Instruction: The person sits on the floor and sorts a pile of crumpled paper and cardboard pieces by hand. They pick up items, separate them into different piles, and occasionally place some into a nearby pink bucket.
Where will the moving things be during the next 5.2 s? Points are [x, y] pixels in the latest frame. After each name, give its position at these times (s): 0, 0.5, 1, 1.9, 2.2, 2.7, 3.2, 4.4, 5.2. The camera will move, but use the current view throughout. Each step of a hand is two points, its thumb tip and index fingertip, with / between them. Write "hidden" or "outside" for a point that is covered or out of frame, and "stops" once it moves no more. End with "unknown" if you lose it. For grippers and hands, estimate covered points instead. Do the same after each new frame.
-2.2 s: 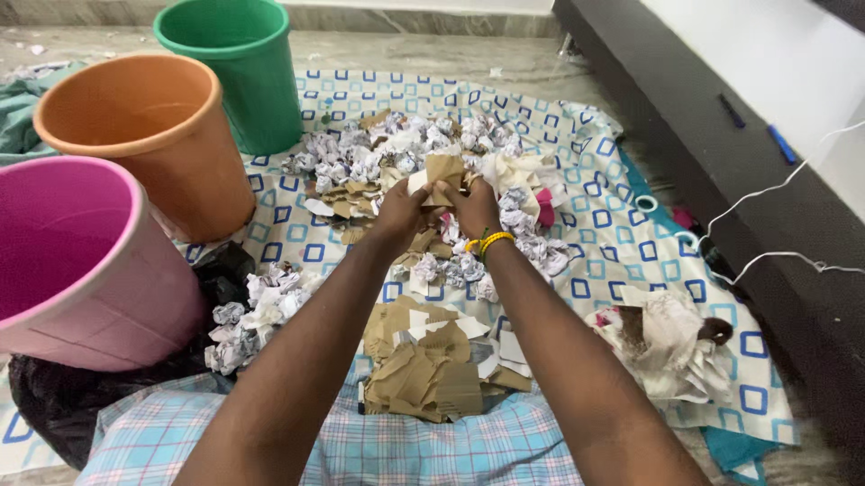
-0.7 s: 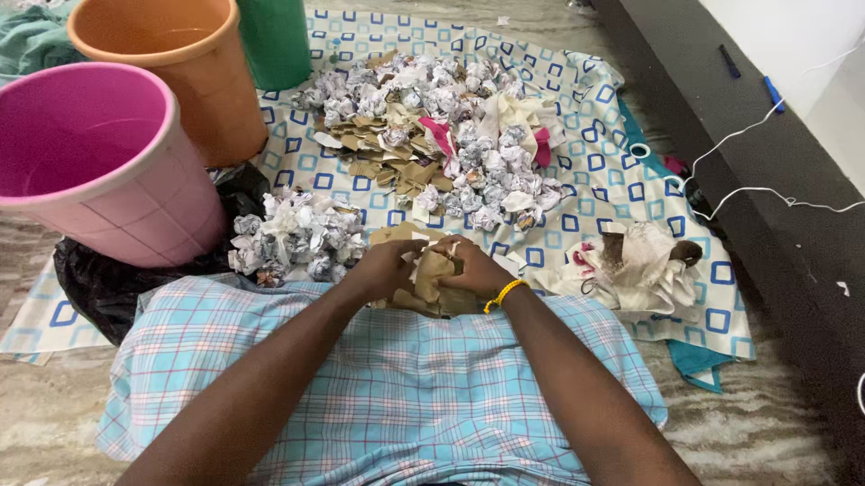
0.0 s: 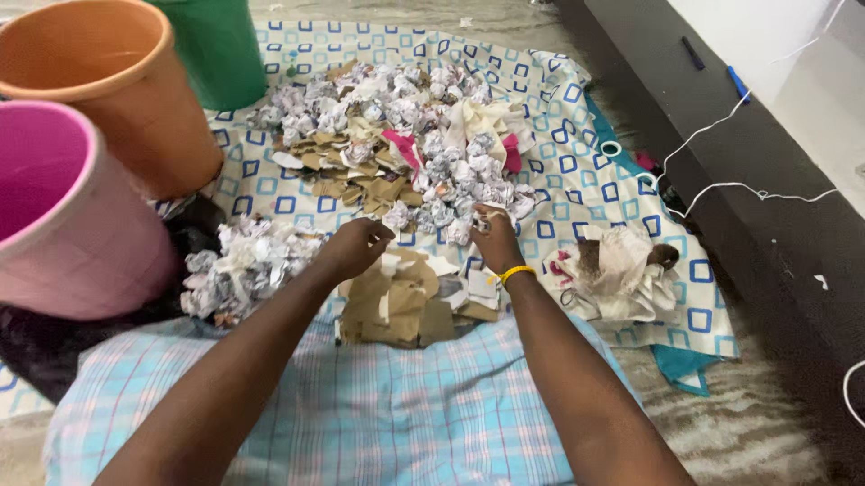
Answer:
crumpled white paper ball: hidden [442, 214] [440, 211] [430, 143] [408, 105] [330, 79] [193, 218] [239, 265] [233, 255]
crumpled white paper ball: hidden [460, 207] [462, 198] [465, 142] [449, 105] [396, 80] [274, 181] [246, 235] [239, 235]
left hand: [385, 243]/[390, 237] [444, 230]/[436, 205] [434, 230]/[439, 192] [431, 152]/[421, 137] [406, 114]/[395, 97] [327, 84]/[316, 61] [221, 244]/[180, 206] [238, 290]/[234, 253] [238, 289]/[210, 237]
right hand: [469, 229]/[474, 207] [464, 225]/[466, 198] [460, 213]/[451, 196] [463, 139]/[457, 144] [468, 102]/[452, 107] [415, 79]/[398, 79] [272, 187]/[284, 178] [244, 282]/[236, 235] [248, 282]/[242, 226]

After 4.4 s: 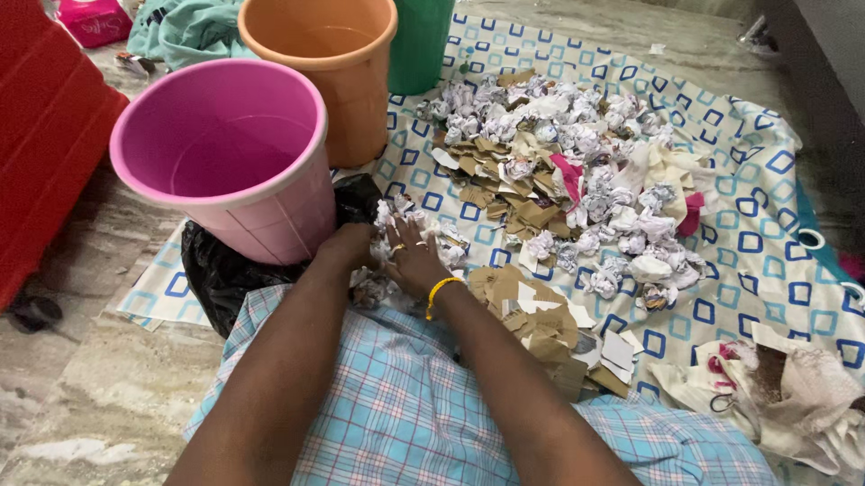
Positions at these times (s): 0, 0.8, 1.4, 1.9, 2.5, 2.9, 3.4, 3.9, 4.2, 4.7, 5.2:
small crumpled paper ball: [515, 169] [515, 169] [515, 169] [515, 169] [520, 176] [520, 188] [561, 169] [582, 139] [432, 174] [385, 198] [402, 213]
crumpled white paper ball: [538, 248] [538, 248] [538, 248] [538, 248] [583, 238] [613, 236] [627, 190] [648, 172] [519, 192] [411, 239] [410, 249]
left hand: [374, 271]/[378, 235] [380, 273]/[367, 217] [408, 227]/[364, 193] [507, 202]/[502, 185] [528, 192]/[517, 184] [524, 202]/[514, 182] [560, 170]/[547, 169] [590, 138]/[581, 133] [440, 188]/[427, 168] [385, 206]/[379, 183] [399, 211]/[397, 203]
right hand: [383, 267]/[389, 221] [390, 270]/[400, 216] [453, 255]/[462, 216] [539, 261]/[541, 241] [572, 248]/[579, 239] [613, 237]/[615, 227] [632, 196]/[630, 186] [646, 173]/[664, 157] [532, 193]/[524, 181] [414, 247]/[413, 236] [404, 261]/[403, 253]

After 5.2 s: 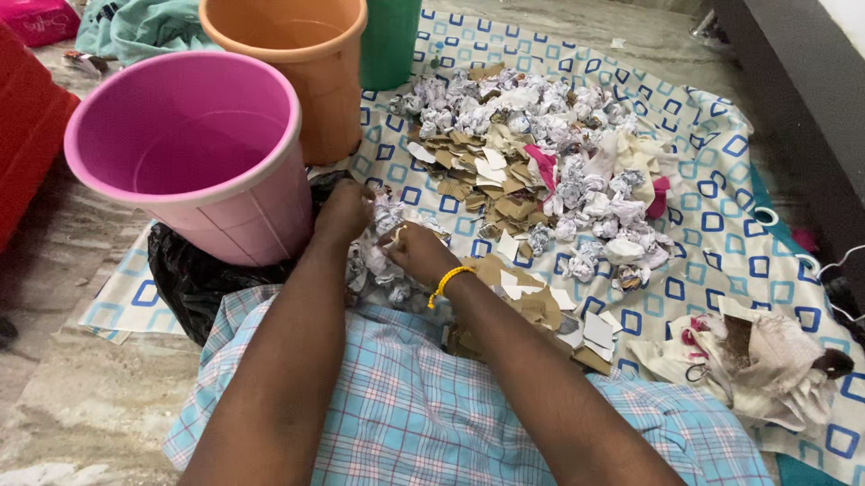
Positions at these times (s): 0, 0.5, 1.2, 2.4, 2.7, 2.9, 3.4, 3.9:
crumpled printed paper ball: [629, 182] [629, 182] [629, 182] [629, 182] [620, 183] [626, 161] [611, 124] [472, 163]
crumpled white paper ball: hidden hidden hidden [614, 226] [628, 214] [645, 197] [658, 144] [504, 169]
left hand: [375, 205]/[373, 197] [368, 212]/[369, 202] [474, 208]/[478, 200] [597, 193]/[621, 166] [610, 197]/[610, 169] [609, 167]/[613, 148] [592, 128]/[598, 114] [462, 168]/[467, 150]
right hand: [383, 253]/[381, 245] [389, 255]/[382, 244] [543, 243]/[545, 229] [603, 236]/[605, 220] [627, 222]/[638, 209] [643, 200]/[655, 183] [654, 155]/[670, 133] [500, 171]/[508, 179]

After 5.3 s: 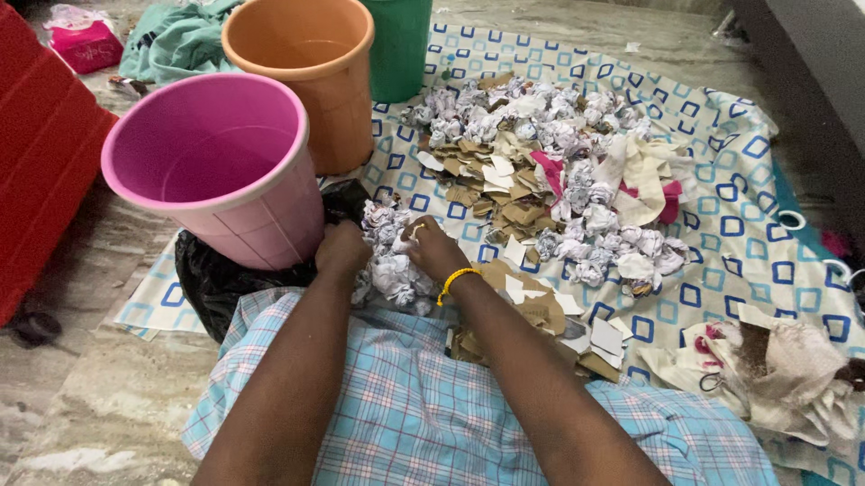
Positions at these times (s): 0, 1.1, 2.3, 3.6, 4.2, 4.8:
small crumpled paper ball: hidden hidden [541, 241] [571, 225] [400, 196] [369, 216]
crumpled white paper ball: hidden hidden [576, 247] [629, 234] [504, 223] [418, 243]
left hand: [364, 245]/[356, 235] [369, 237]/[362, 230] [537, 254]/[531, 232] [580, 229]/[571, 228] [406, 205]/[402, 178] [362, 217]/[367, 200]
right hand: [409, 254]/[406, 239] [417, 245]/[406, 223] [569, 265]/[564, 242] [631, 235]/[640, 223] [508, 232]/[506, 208] [432, 263]/[416, 246]

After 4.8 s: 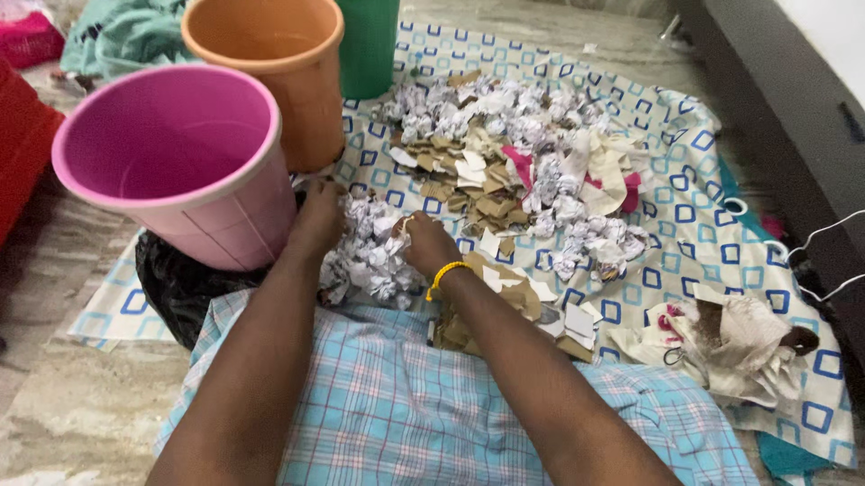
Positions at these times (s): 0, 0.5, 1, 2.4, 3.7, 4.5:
crumpled white paper ball: hidden hidden hidden [556, 190] [561, 186] [397, 154]
crumpled white paper ball: hidden hidden hidden [642, 240] [608, 208] [497, 176]
left hand: [339, 207]/[344, 189] [342, 217]/[334, 215] [346, 215]/[340, 212] [553, 223]/[567, 211] [572, 185]/[567, 182] [404, 162]/[404, 141]
right hand: [412, 251]/[396, 235] [408, 247]/[399, 232] [412, 247]/[403, 231] [640, 251]/[650, 235] [612, 212]/[626, 198] [509, 177]/[507, 161]

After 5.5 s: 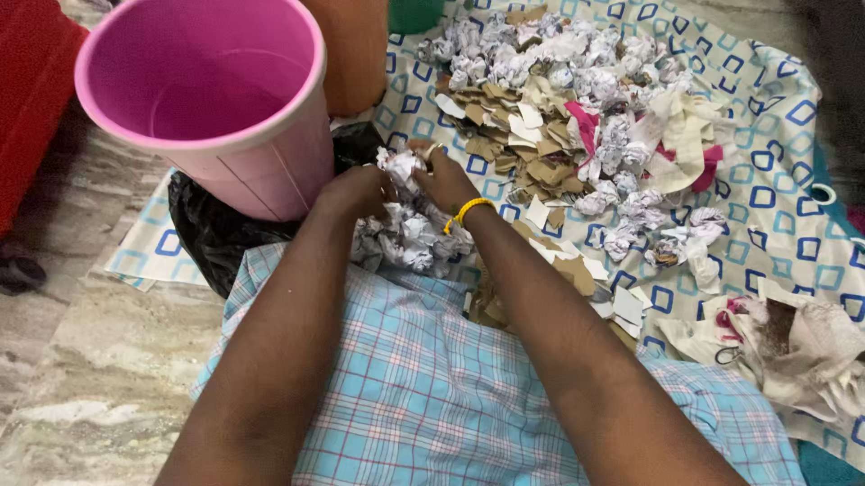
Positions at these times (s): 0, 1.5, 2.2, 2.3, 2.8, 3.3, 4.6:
crumpled white paper ball: [387, 181] [392, 179] [428, 197] hidden hidden hidden hidden
crumpled white paper ball: [406, 166] [409, 188] [447, 200] hidden hidden hidden hidden
brown cardboard scrap: hidden hidden hidden hidden hidden [510, 149] [589, 124]
corrugated cardboard scrap: hidden hidden hidden hidden hidden [572, 165] [629, 164]
left hand: [382, 224]/[390, 201] [397, 177]/[395, 165] [448, 153]/[446, 140] [474, 151]/[473, 134] [501, 175]/[492, 158] [522, 167]/[517, 156] [579, 126]/[572, 137]
right hand: [412, 172]/[411, 155] [396, 206]/[403, 168] [448, 183]/[459, 157] [484, 186]/[500, 165] [553, 199]/[556, 188] [574, 176]/[571, 162] [640, 171]/[645, 166]

